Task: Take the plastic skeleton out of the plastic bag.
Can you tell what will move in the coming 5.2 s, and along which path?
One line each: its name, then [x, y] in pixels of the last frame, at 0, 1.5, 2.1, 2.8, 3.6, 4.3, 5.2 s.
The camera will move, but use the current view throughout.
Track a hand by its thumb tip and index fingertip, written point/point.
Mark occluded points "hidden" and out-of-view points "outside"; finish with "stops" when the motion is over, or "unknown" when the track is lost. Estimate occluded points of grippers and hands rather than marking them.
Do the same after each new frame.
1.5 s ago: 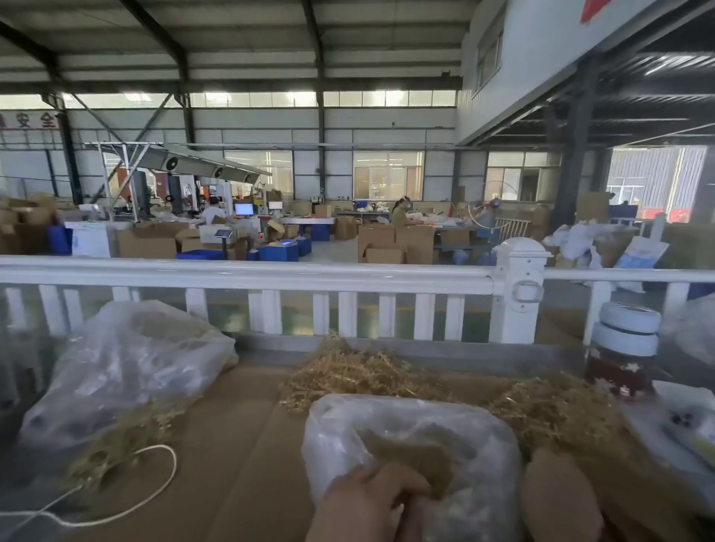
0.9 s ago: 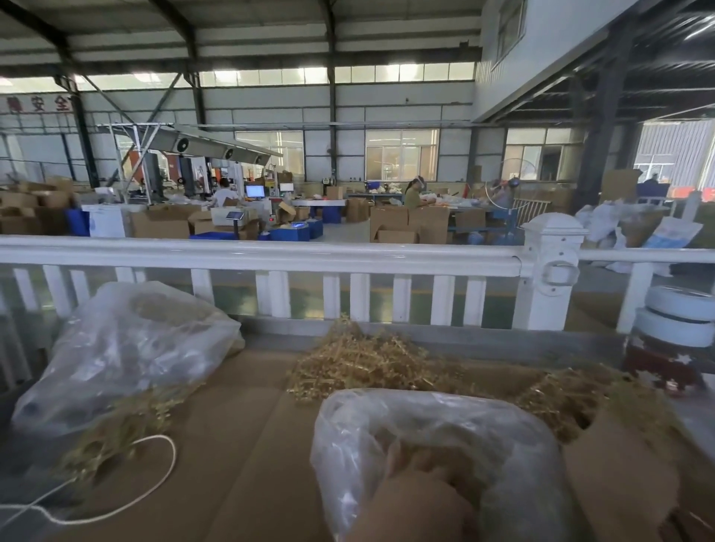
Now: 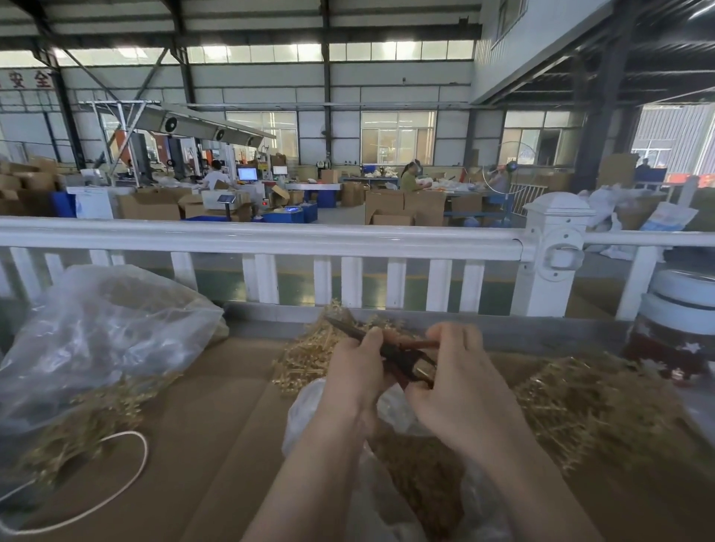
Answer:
red-handled scissors: [393, 353] [416, 346] [432, 336] [428, 334] [406, 343] [406, 369] [402, 370]
gold plastic skeleton: hidden hidden [392, 363] [376, 372] [377, 387] [359, 382] [358, 382]
left hand: [374, 334]/[399, 344] [337, 343]/[342, 343] [385, 399]/[402, 405] [374, 376]/[368, 380] [385, 389]/[386, 386] [365, 383]/[362, 372] [363, 381]/[368, 389]
right hand: [404, 376]/[421, 333] [398, 365]/[396, 377] [402, 366]/[404, 369] [403, 364]/[408, 365] [382, 387]/[395, 373] [383, 403]/[404, 386] [386, 399]/[412, 386]

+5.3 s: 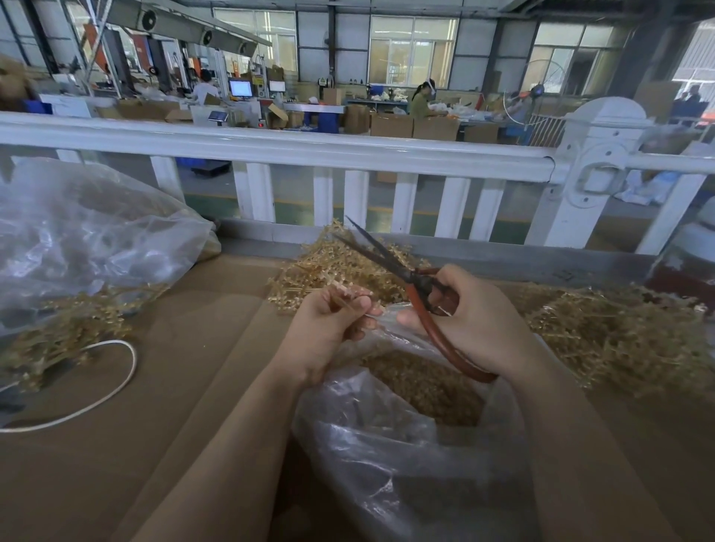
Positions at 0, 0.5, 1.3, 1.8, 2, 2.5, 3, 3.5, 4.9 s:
red-handled scissors: [414, 283] [411, 313] [412, 316] [414, 319] [416, 320] [415, 319] [416, 317] [415, 319] [415, 311]
right hand: [398, 315]/[425, 301] [388, 343]/[426, 325] [398, 347]/[433, 329] [400, 351]/[430, 332] [400, 351]/[432, 333] [400, 350]/[431, 329] [401, 349]/[439, 335] [398, 352]/[438, 337] [400, 346]/[439, 334]

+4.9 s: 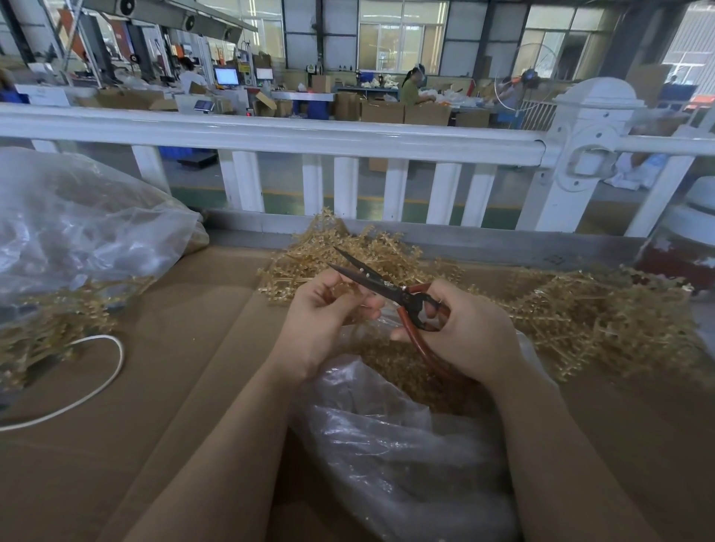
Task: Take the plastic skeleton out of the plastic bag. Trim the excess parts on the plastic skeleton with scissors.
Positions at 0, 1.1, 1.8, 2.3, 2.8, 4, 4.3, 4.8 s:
red-handled scissors: [406, 298] [408, 296] [457, 250] [450, 252] [455, 249] [443, 253] [448, 252] [438, 263]
gold plastic skeleton: [360, 292] [363, 294] [405, 303] [396, 289] [384, 265] [391, 279] [391, 255] [224, 271]
left hand: [364, 291]/[370, 288] [368, 291]/[369, 292] [389, 319]/[384, 301] [394, 316]/[399, 312] [388, 301]/[392, 295] [387, 312]/[373, 274] [379, 298]/[366, 278] [205, 272]/[202, 266]
right hand: [391, 333]/[430, 320] [389, 326]/[431, 317] [421, 287]/[438, 284] [412, 285]/[433, 283] [417, 277]/[431, 275] [411, 286]/[429, 282] [409, 284]/[429, 276] [410, 286]/[431, 288]

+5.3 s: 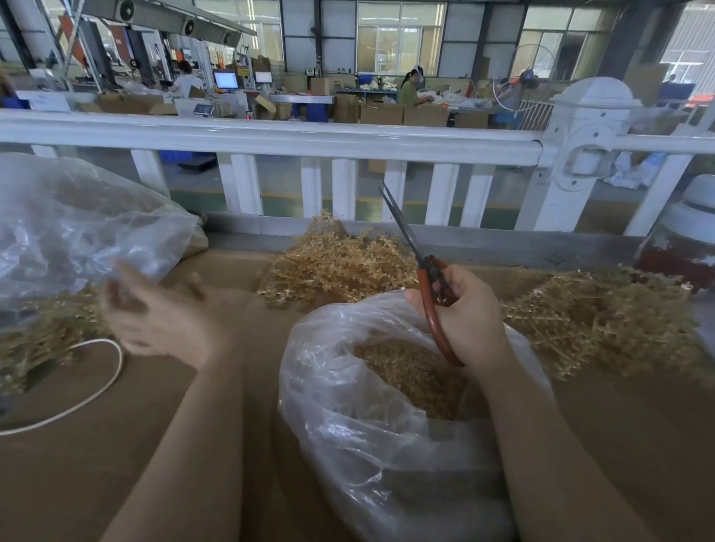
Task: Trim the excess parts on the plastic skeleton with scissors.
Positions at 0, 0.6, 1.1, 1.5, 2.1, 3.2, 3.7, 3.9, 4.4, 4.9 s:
red-handled scissors: [426, 267] [413, 276] [423, 265] [441, 256] [445, 254] [451, 255] [461, 249] [447, 256] [438, 259] [452, 252]
gold plastic skeleton: [190, 293] [180, 328] stops
gold plastic skeleton: hidden hidden [333, 243] [346, 257] [390, 277] [391, 292] [388, 277] [388, 274] [393, 283] [401, 280]
left hand: [187, 284]/[121, 263] [332, 309]/[348, 299] [317, 244]/[315, 240] [342, 255]/[345, 246] [375, 276]/[370, 272] [386, 297]/[409, 265] [383, 288]/[374, 297] [381, 286]/[375, 295] [381, 278]/[377, 288] [393, 280]/[372, 280]
right hand: [402, 292]/[426, 294] [394, 299]/[419, 300] [398, 288]/[420, 289] [413, 273]/[415, 279] [413, 277]/[419, 282] [408, 286]/[426, 287] [417, 281]/[438, 279] [410, 289]/[426, 286] [411, 277]/[411, 296] [408, 287]/[433, 286]

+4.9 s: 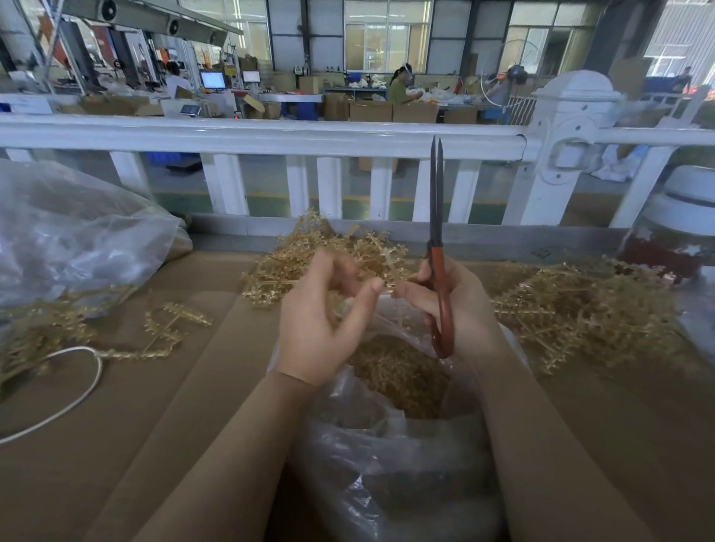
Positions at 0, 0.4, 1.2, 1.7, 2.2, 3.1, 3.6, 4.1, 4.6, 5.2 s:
red-handled scissors: [436, 248] [437, 246] [418, 256] [393, 285] [387, 290] [386, 296] [385, 297] [385, 299] [387, 303] [389, 304]
gold plastic skeleton: [385, 277] [389, 295] [357, 286] [336, 282] [327, 284] [327, 285] [327, 287] stops
left hand: [377, 277]/[356, 278] [407, 307]/[404, 320] [376, 291]/[380, 304] [344, 269]/[354, 281] [340, 273]/[347, 277] [335, 272]/[339, 279] [338, 279]/[349, 289] [341, 286]/[343, 298] [338, 292]/[342, 302] [333, 292]/[341, 291]
right hand: [393, 284]/[418, 282] [395, 286]/[419, 281] [376, 286]/[400, 283] [368, 312]/[396, 293] [363, 319]/[396, 295] [364, 326]/[402, 313] [360, 326]/[400, 314] [362, 331]/[401, 312] [368, 336]/[404, 318] [369, 333]/[403, 318]

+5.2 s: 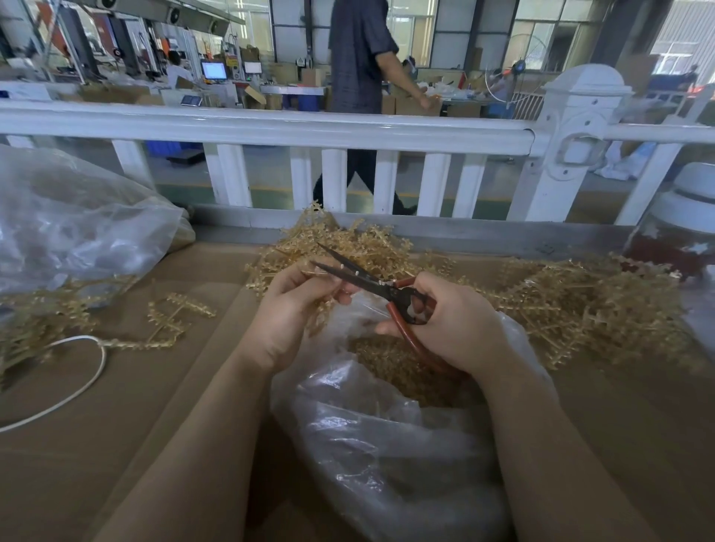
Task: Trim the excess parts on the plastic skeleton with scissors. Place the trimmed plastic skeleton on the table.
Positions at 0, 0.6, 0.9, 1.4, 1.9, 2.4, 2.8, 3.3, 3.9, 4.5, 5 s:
red-handled scissors: [397, 296] [396, 294] [397, 296] [397, 299] [400, 297] [400, 297] [398, 297] [398, 297] [407, 280] [420, 258] [447, 246]
gold plastic skeleton: [335, 284] [339, 294] [340, 295] [353, 306] [352, 302] [360, 308] [365, 312] [366, 312] [364, 313] [378, 308] [394, 306]
left hand: [341, 283]/[348, 283] [346, 286]/[352, 289] [348, 287]/[352, 290] [354, 296]/[362, 303] [344, 285]/[354, 289] [357, 292]/[368, 302] [358, 292]/[366, 306] [359, 296]/[363, 312] [359, 291]/[365, 296] [370, 279]/[354, 250] [389, 302]/[397, 304]
right hand: [377, 325]/[410, 311] [375, 326]/[415, 311] [375, 328]/[418, 314] [382, 313]/[413, 312] [385, 311]/[420, 316] [389, 310]/[419, 315] [385, 311]/[418, 314] [381, 311]/[415, 315] [393, 296]/[413, 301] [391, 295]/[406, 284] [405, 282]/[424, 276]

